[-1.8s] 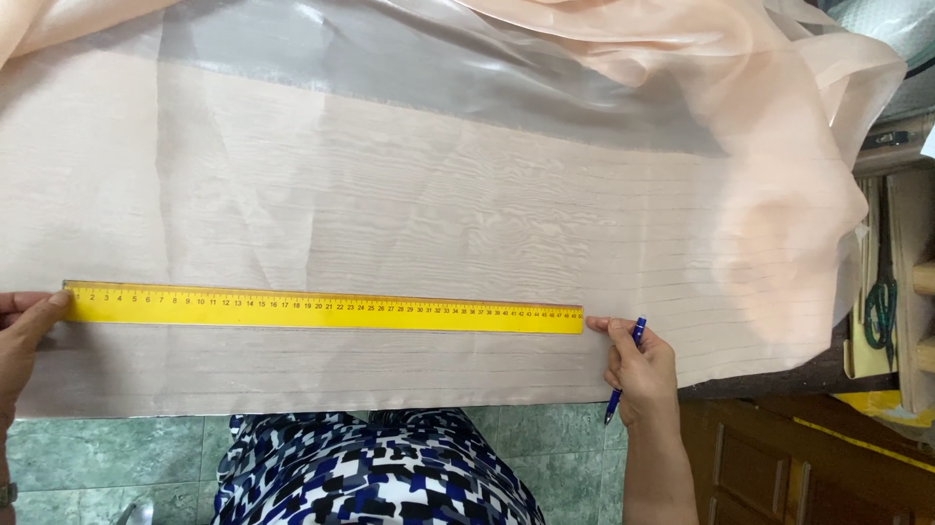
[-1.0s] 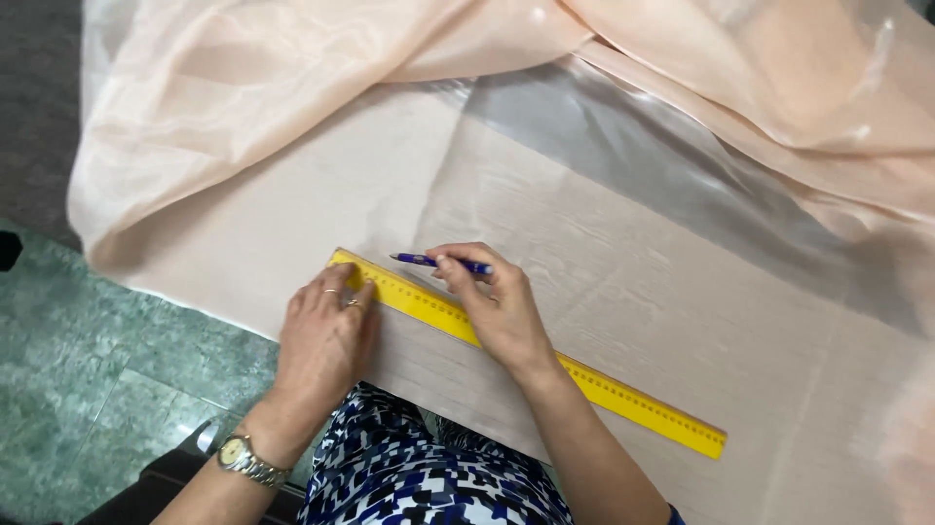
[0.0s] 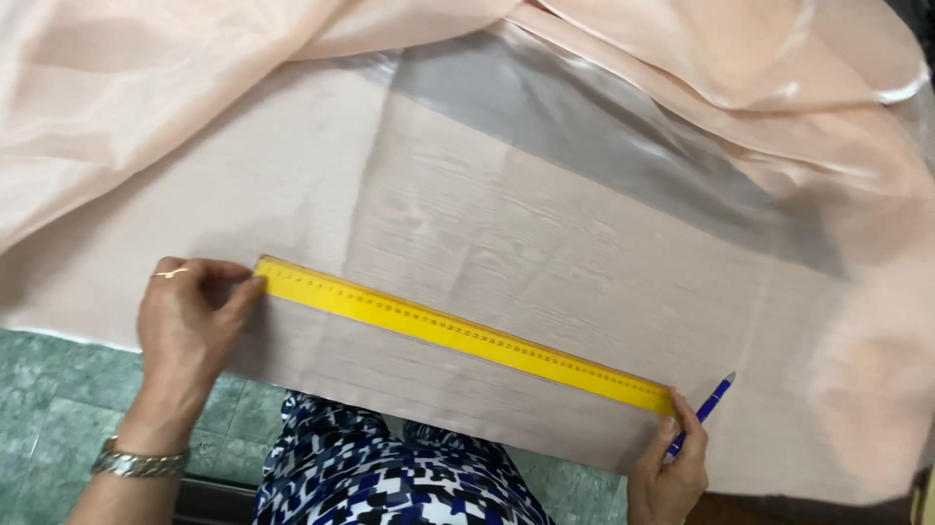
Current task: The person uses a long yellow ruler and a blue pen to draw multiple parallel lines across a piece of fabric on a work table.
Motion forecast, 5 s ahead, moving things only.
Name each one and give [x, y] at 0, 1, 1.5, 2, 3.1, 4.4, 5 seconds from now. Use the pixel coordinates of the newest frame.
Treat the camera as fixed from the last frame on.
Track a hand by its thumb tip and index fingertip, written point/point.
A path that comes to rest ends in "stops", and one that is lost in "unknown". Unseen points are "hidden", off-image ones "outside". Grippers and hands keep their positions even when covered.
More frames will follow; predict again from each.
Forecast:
blue pen: [700, 416] [672, 415] [669, 412] [668, 412] [579, 322] [301, 252] [401, 286]
left hand: [259, 281]/[246, 273] [260, 280]/[249, 276] [256, 276]/[251, 274] [255, 274]/[251, 274] [306, 315]/[302, 293] [329, 347]/[337, 298] [321, 345]/[342, 302]
right hand: [671, 419]/[679, 394] [648, 417]/[658, 399] [647, 416]/[653, 401] [646, 415]/[652, 400] [568, 335]/[562, 302] [287, 249]/[284, 246] [393, 284]/[386, 283]

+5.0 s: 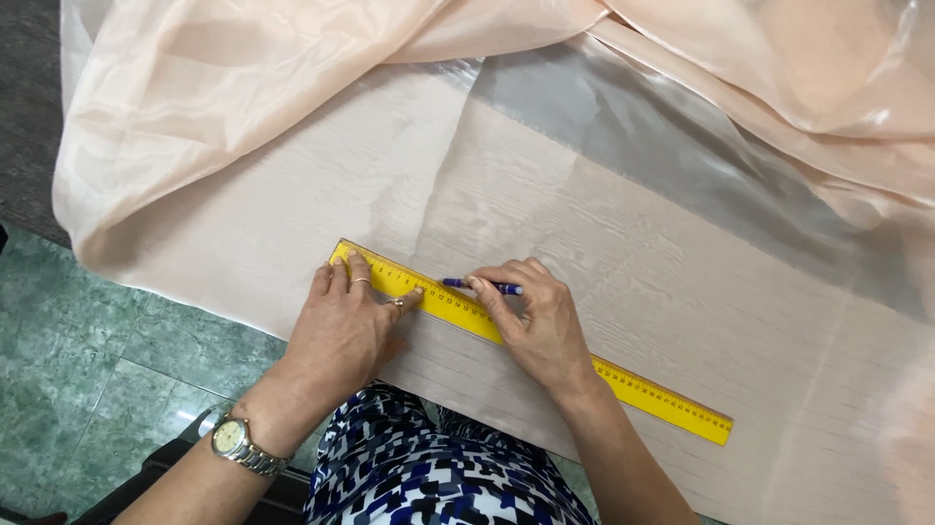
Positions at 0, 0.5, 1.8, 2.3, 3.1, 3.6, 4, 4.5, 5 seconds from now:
long yellow ruler: [532, 343] [533, 340] [523, 338] [513, 331] [514, 330] [512, 330] [514, 334] [521, 341] [540, 346]
blue pen: [481, 286] [578, 321] [657, 359] [684, 373] [755, 403] [795, 425] [819, 493] [773, 505] [776, 504]
left hand: [393, 335]/[414, 298] [398, 339]/[414, 297] [500, 380]/[546, 345] [546, 434]/[586, 368] [604, 404]/[645, 380] [604, 402]/[646, 380] [535, 386]/[579, 356] [329, 256]/[317, 254] [329, 259]/[320, 259]
right hand: [474, 283]/[466, 282] [572, 313]/[560, 316] [655, 353]/[637, 346] [684, 364]/[668, 358] [763, 394]/[736, 390] [801, 413]/[777, 410] [825, 446]/[792, 445] [778, 449]/[755, 447] [783, 446]/[758, 449]

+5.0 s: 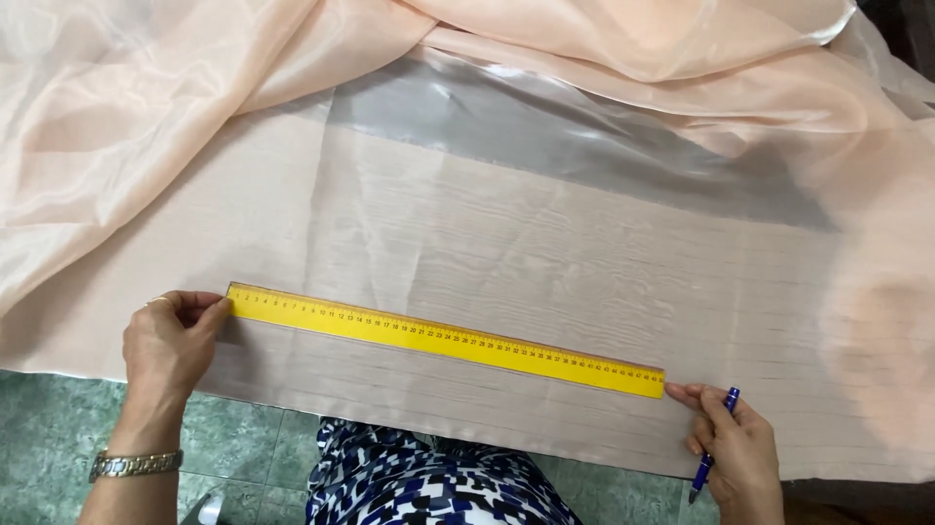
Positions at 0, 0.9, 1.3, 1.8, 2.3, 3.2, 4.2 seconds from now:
long yellow ruler: [447, 341] [441, 336] [453, 329] [455, 327] [433, 320] [419, 318] [418, 320]
blue pen: [713, 443] [720, 439] [717, 429] stops
left hand: [225, 305]/[220, 308] [222, 295]/[214, 299] [227, 282]/[223, 293] [231, 278]/[227, 291] [229, 277]/[220, 285] [218, 277]/[209, 293] [215, 280]/[205, 290]
right hand: [707, 384]/[686, 393] [713, 382]/[692, 391] [712, 372]/[693, 382] [711, 368]/[695, 375] [707, 367]/[689, 375] stops

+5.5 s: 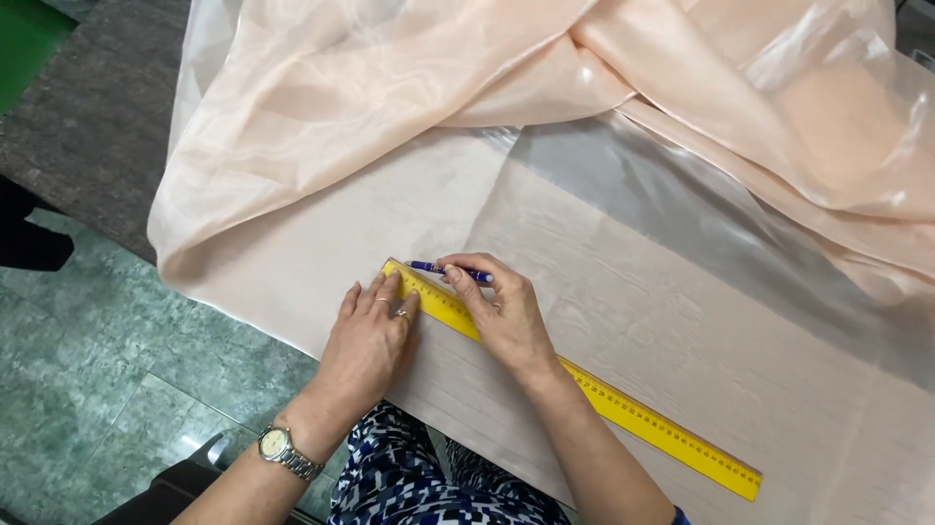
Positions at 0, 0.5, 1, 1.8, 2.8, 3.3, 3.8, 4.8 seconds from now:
long yellow ruler: [571, 382] [568, 377] [572, 374] [570, 371] [557, 366] [552, 362] [541, 357] [543, 360]
blue pen: [449, 271] [431, 270] [499, 303] [554, 329] [681, 394] [670, 395] [759, 440] outside
left hand: [411, 335]/[416, 300] [427, 353]/[441, 317] [427, 345]/[451, 310] [479, 389]/[520, 357] [476, 395]/[526, 353] [578, 425]/[611, 393] [598, 462]/[618, 397] [607, 445]/[613, 397]
right hand: [449, 268]/[439, 261] [424, 269]/[418, 262] [493, 303]/[488, 298] [550, 325]/[539, 319] [681, 387]/[663, 381] [671, 393]/[653, 382] [767, 432]/[742, 425] [869, 497]/[827, 509]

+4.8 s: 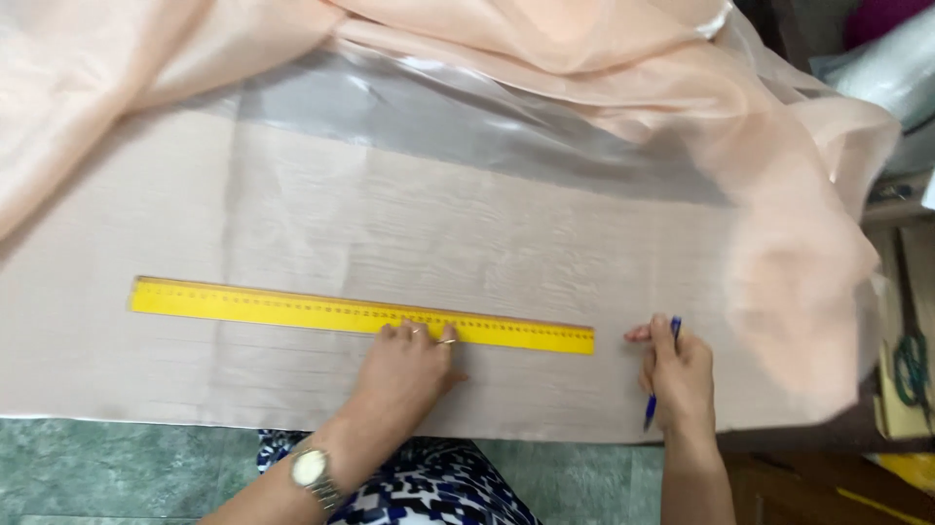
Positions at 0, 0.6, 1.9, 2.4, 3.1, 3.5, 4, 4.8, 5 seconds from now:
long yellow ruler: [364, 318] [392, 322] [364, 318] [394, 313] [388, 305] [388, 302] [363, 304] [342, 305] [344, 304]
blue pen: [662, 372] [631, 394] [632, 392] [638, 382] [631, 374] [630, 375] stops
left hand: [451, 369]/[445, 323] [141, 303]/[132, 304] [138, 298]/[130, 299] [130, 286]/[129, 294] [127, 273]/[124, 285] [131, 272]/[128, 283] [130, 277]/[121, 283] [124, 274]/[127, 289] [120, 275]/[122, 290]
right hand: [658, 314]/[634, 338] [624, 342]/[606, 343] [625, 341]/[608, 343] [632, 333]/[613, 342] [625, 324]/[606, 333] [622, 323]/[604, 330] stops

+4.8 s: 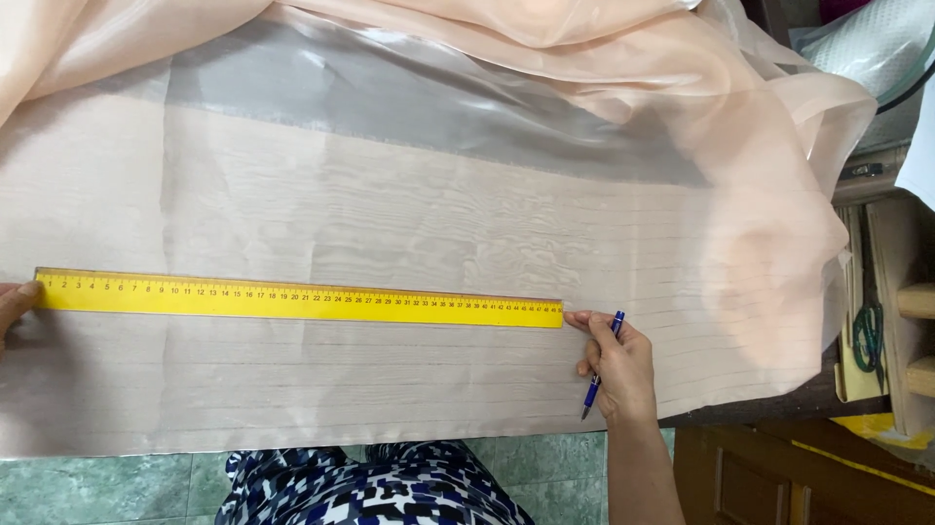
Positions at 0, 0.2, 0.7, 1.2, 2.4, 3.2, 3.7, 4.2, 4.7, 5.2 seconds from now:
blue pen: [602, 365] [602, 364] [602, 365] [601, 365] [13, 266] [35, 267] [197, 270] [315, 268] [283, 276] [391, 277]
left hand: [45, 277]/[51, 293] [40, 278]/[45, 294] [36, 280]/[42, 298] [33, 282]/[31, 299] [130, 352]/[122, 299] [129, 358]/[136, 312] [137, 356]/[151, 307] [153, 356]/[171, 313] [276, 364]/[317, 322] [306, 372]/[331, 311]
right hand: [593, 318]/[575, 317] [594, 314]/[576, 316] [593, 313]/[575, 317] [593, 312]/[574, 316] [2, 270]/outside [25, 270]/[16, 267] [186, 273]/[178, 268] [303, 266]/[297, 267] [273, 279]/[266, 275] [386, 270]/[378, 273]

